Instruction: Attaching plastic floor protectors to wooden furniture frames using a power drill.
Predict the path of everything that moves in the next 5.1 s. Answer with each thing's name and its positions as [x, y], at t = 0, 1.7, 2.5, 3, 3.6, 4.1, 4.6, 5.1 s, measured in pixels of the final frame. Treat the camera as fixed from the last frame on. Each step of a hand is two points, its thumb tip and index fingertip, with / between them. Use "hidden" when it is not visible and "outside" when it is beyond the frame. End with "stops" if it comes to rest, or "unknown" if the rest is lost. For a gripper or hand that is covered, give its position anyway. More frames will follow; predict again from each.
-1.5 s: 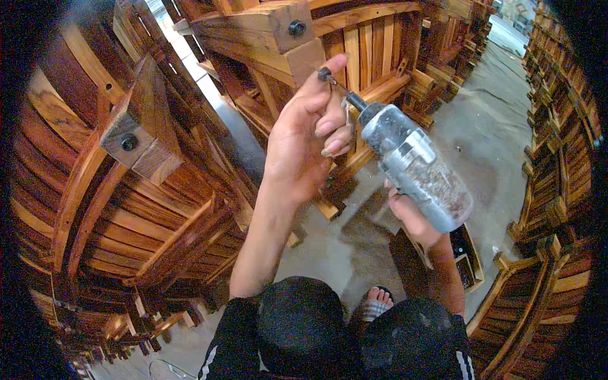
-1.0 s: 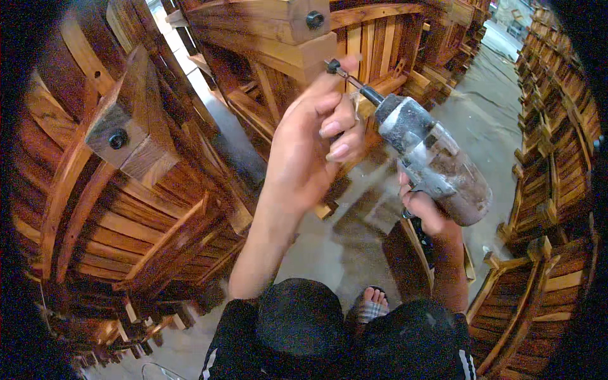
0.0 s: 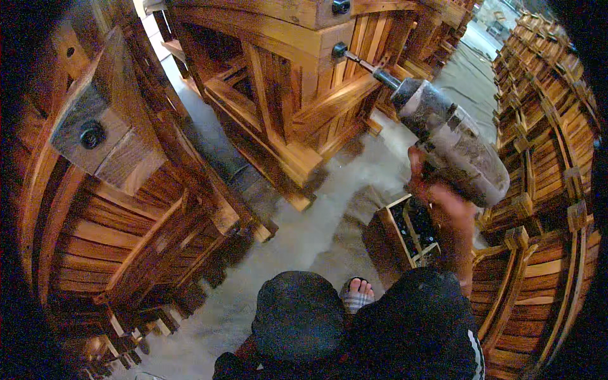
silver pneumatic drill: [448, 141] [435, 126] [401, 181] [333, 261] [334, 250] stops
black plastic floor protector: [339, 51] [315, 48] hidden hidden hidden hidden hidden hidden
handful of black protectors and screws: hidden hidden hidden hidden [342, 257] [349, 259] [373, 260] [369, 256]
left hand: [357, 279]/[361, 272] [348, 280]/[352, 273] [306, 269]/[310, 264] [320, 254]/[326, 252] [350, 248]/[354, 251] [357, 251]/[363, 256] [381, 245]/[389, 253] [376, 248]/[386, 251]
right hand: [412, 188]/[413, 160] [413, 180]/[412, 150] [384, 219]/[387, 192] [346, 270]/[345, 259] [416, 267]/[423, 260] [419, 262]/[421, 262] [384, 257]/[386, 247] [398, 258]/[399, 252]

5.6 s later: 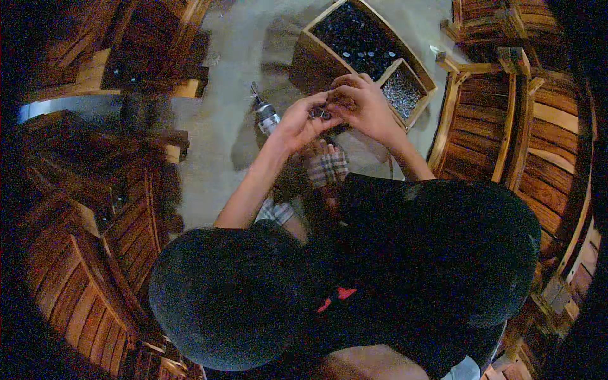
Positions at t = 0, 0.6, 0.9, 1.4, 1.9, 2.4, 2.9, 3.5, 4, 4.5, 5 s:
silver pneumatic drill: [268, 120] [268, 120] [268, 120] [268, 120] [268, 120] [268, 120] [279, 132] [272, 127] [309, 134] [315, 138] [301, 127]
handful of black protectors and screws: [320, 114] [316, 117] [322, 120] [316, 116] [312, 119] [311, 121] [246, 168] [231, 169] [234, 179] [228, 171] [220, 161]
left hand: [325, 98]/[336, 93] [322, 102]/[335, 96] [328, 104]/[343, 99] [319, 100]/[334, 94] [318, 101]/[332, 95] [309, 101]/[323, 101] [242, 156]/[252, 152] [222, 159]/[230, 149] [230, 165]/[234, 156] [276, 127]/[283, 119] [212, 144]/[221, 137]
right hand: [335, 107]/[336, 95] [352, 99]/[355, 91] [401, 92]/[406, 86] [332, 121]/[332, 104] [324, 123]/[325, 110] [390, 91]/[394, 82] [305, 136]/[289, 110] [296, 131]/[281, 103] [320, 145]/[307, 118] [324, 148]/[312, 134] [308, 146]/[301, 125]

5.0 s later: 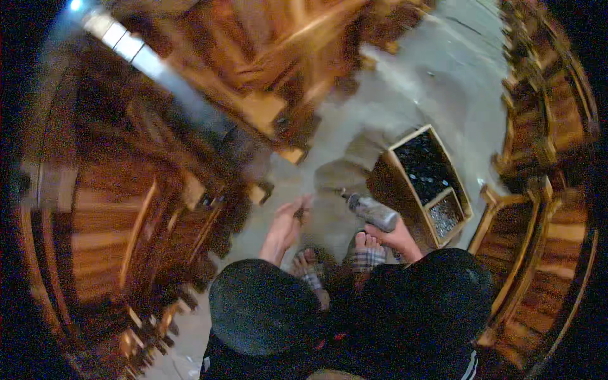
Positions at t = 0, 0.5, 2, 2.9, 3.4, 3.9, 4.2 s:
silver pneumatic drill: [372, 212] [337, 226] [359, 203] [356, 204] [373, 201] [334, 204] [315, 218]
black plastic floor protector: hidden hidden hidden hidden [244, 135] [179, 92] [167, 90]
handful of black protectors and screws: [299, 214] hidden [258, 177] [254, 183] hidden hidden hidden
left hand: [300, 198]/[308, 197] [248, 154]/[263, 158] [248, 157]/[269, 157] [247, 148]/[267, 158] [205, 153]/[235, 152] [107, 176]/[144, 120] [101, 189]/[124, 127]
right hand: [368, 230]/[368, 214] [350, 231]/[343, 210] [347, 225]/[342, 210] [353, 225]/[346, 213] [369, 192]/[356, 186] [330, 198]/[327, 165] [331, 213]/[316, 177]

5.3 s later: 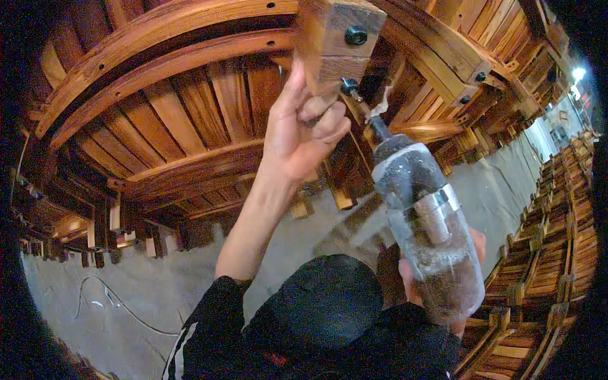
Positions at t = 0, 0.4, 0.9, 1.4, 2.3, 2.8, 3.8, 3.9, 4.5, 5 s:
silver pneumatic drill: [427, 228] [420, 215] [438, 230] [474, 276] [487, 253] [482, 271] [473, 274] [462, 274] [449, 233] [420, 212]
handful of black protectors and screws: hidden [305, 123] hidden hidden hidden [313, 253] hidden hidden hidden hidden
left hand: [291, 61]/[306, 91] [290, 65]/[294, 104] [338, 171]/[356, 174] [318, 270]/[324, 274] [309, 264]/[313, 268] [319, 254]/[324, 254] [336, 266]/[334, 269] [338, 263]/[337, 265] [315, 244]/[310, 251] [378, 254]/[372, 260]
right hand: [406, 231]/[430, 210] [396, 237]/[432, 207] [416, 248]/[429, 228] [456, 294]/[472, 280] [471, 265]/[483, 257] [471, 282]/[481, 278] [468, 284]/[474, 279] [462, 284]/[467, 282] [451, 249]/[455, 242] [423, 217]/[419, 214]

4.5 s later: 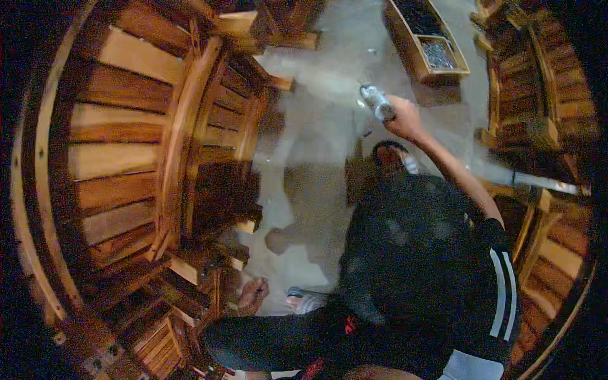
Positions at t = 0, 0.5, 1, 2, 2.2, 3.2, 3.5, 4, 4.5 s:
silver pneumatic drill: [377, 103] [320, 118] [341, 94] [359, 117] [358, 118] [357, 121] [356, 126] [357, 128] [349, 129]
black plastic floor protector: hidden hidden hidden hidden hidden [303, 115] [309, 115] [320, 118] [316, 120]
handful of black protectors and screws: hidden hidden hidden hidden [315, 121] [301, 125] [304, 127] [315, 129] hidden
left hand: [264, 268]/[269, 275] [302, 245]/[305, 252] [301, 136]/[304, 133] [308, 97]/[318, 99] [311, 113]/[315, 109] [297, 112]/[307, 115] [300, 110]/[311, 115] [309, 111]/[319, 116] [307, 120]/[308, 121]
right hand: [399, 120]/[398, 105] [326, 123]/[323, 118] [348, 116]/[348, 121] [354, 139]/[348, 133] [356, 137]/[351, 130] [358, 142]/[350, 134] [356, 146]/[349, 140] [357, 147]/[352, 141] [347, 146]/[341, 141]

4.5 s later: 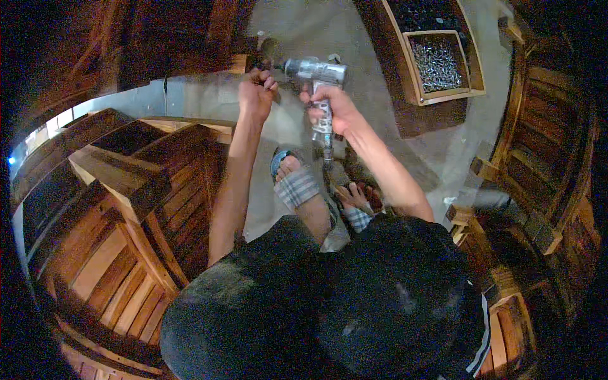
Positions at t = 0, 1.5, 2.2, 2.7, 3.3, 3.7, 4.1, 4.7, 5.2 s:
silver pneumatic drill: [316, 71] [304, 88] [309, 110] [301, 159] [307, 167] [313, 170] [310, 175] stops
black plastic floor protector: [262, 66] [248, 80] [248, 80] hidden hidden hidden hidden hidden hidden
handful of black protectors and screws: hidden [251, 154] [244, 166] hidden hidden hidden hidden hidden hidden
left hand: [257, 70]/[259, 71] [246, 142]/[255, 136] [236, 154]/[243, 151] [249, 150]/[252, 153] [254, 159]/[256, 157] [265, 173]/[268, 169] [254, 174]/[259, 173] [244, 157]/[254, 157] [247, 157]/[259, 154]
right hand: [315, 97]/[307, 92] [302, 111]/[295, 105] [310, 135]/[301, 128] [307, 180]/[297, 174] [311, 187]/[302, 181] [313, 190]/[303, 182] [312, 196]/[303, 188] stops

